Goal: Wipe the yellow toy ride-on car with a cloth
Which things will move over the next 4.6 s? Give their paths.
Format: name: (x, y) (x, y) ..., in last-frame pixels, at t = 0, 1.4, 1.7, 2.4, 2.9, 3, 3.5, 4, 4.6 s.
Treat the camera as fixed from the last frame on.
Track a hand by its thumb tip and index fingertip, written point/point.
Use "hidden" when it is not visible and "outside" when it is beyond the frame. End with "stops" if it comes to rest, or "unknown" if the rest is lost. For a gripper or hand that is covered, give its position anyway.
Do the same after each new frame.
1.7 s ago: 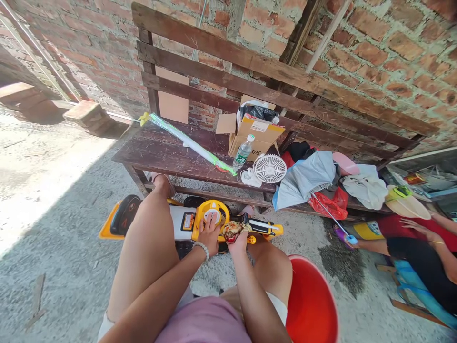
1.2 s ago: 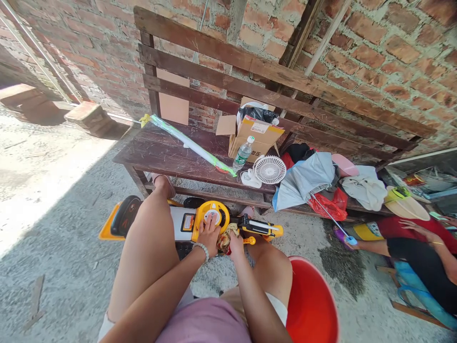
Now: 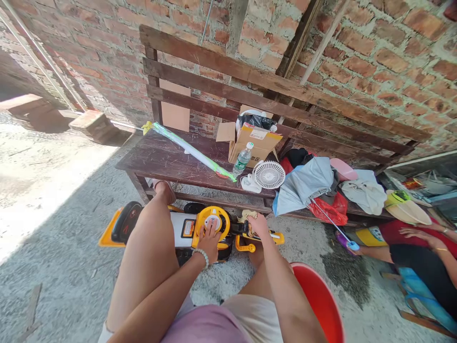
yellow-brown patterned cloth: (249, 219) (264, 231) (259, 228) (247, 221) (260, 231) (258, 230) (267, 238) (262, 243) (253, 239)
right hand: (250, 218)/(249, 217) (258, 226)/(261, 228) unknown

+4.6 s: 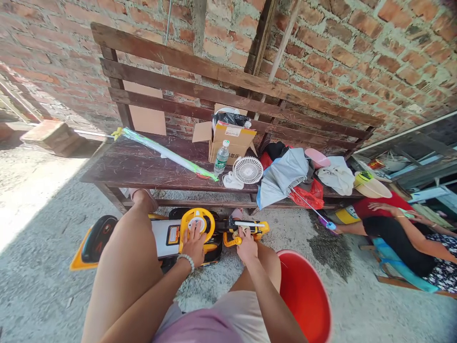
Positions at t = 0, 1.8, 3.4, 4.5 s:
right hand: (240, 247)/(240, 228) (236, 243)/(237, 228) (239, 240)/(248, 232) (245, 234)/(251, 226)

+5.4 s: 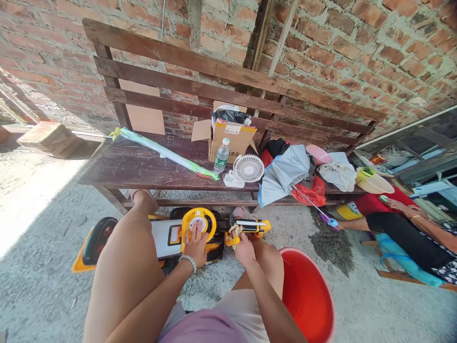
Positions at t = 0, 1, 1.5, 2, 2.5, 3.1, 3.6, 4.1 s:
yellow-brown patterned cloth: (236, 232) (238, 243) (216, 257) (223, 229) (223, 230) (213, 248) (214, 254) hidden
right hand: (238, 249)/(233, 233) (237, 249)/(240, 231) (220, 260)/(219, 245) (218, 232)/(225, 221) (221, 247)/(218, 227) (210, 259)/(204, 247) (215, 256)/(217, 238) unknown

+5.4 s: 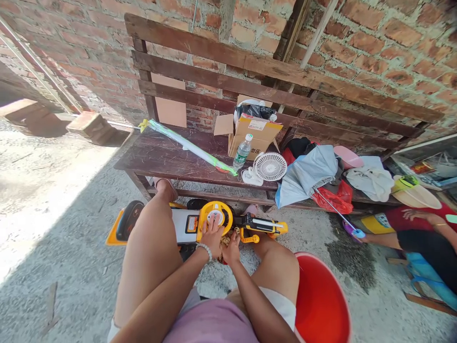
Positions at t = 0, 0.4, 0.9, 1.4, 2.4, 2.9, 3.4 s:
yellow-brown patterned cloth: (226, 243) (223, 245) (225, 243) (226, 244) (226, 246) (224, 247) (217, 246)
left hand: (219, 247)/(223, 230) (221, 245)/(224, 228) (220, 246)/(223, 229) (218, 248)/(223, 230) (208, 229)/(205, 213) stops
right hand: (223, 245)/(232, 229) (219, 248)/(219, 232) (226, 254)/(222, 240) unknown

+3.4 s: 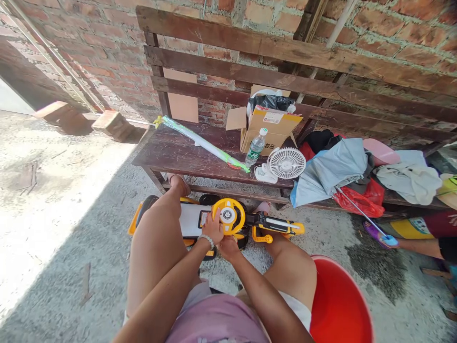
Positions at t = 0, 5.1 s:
right hand: (219, 242)/(212, 233) (232, 255)/(227, 238)

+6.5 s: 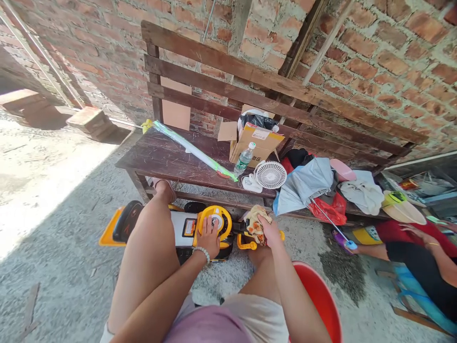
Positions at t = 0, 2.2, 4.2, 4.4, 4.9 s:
yellow-brown patterned cloth: (255, 223) (250, 225) hidden (256, 233) (254, 227)
right hand: (255, 213)/(257, 213) (249, 220)/(251, 216) unknown

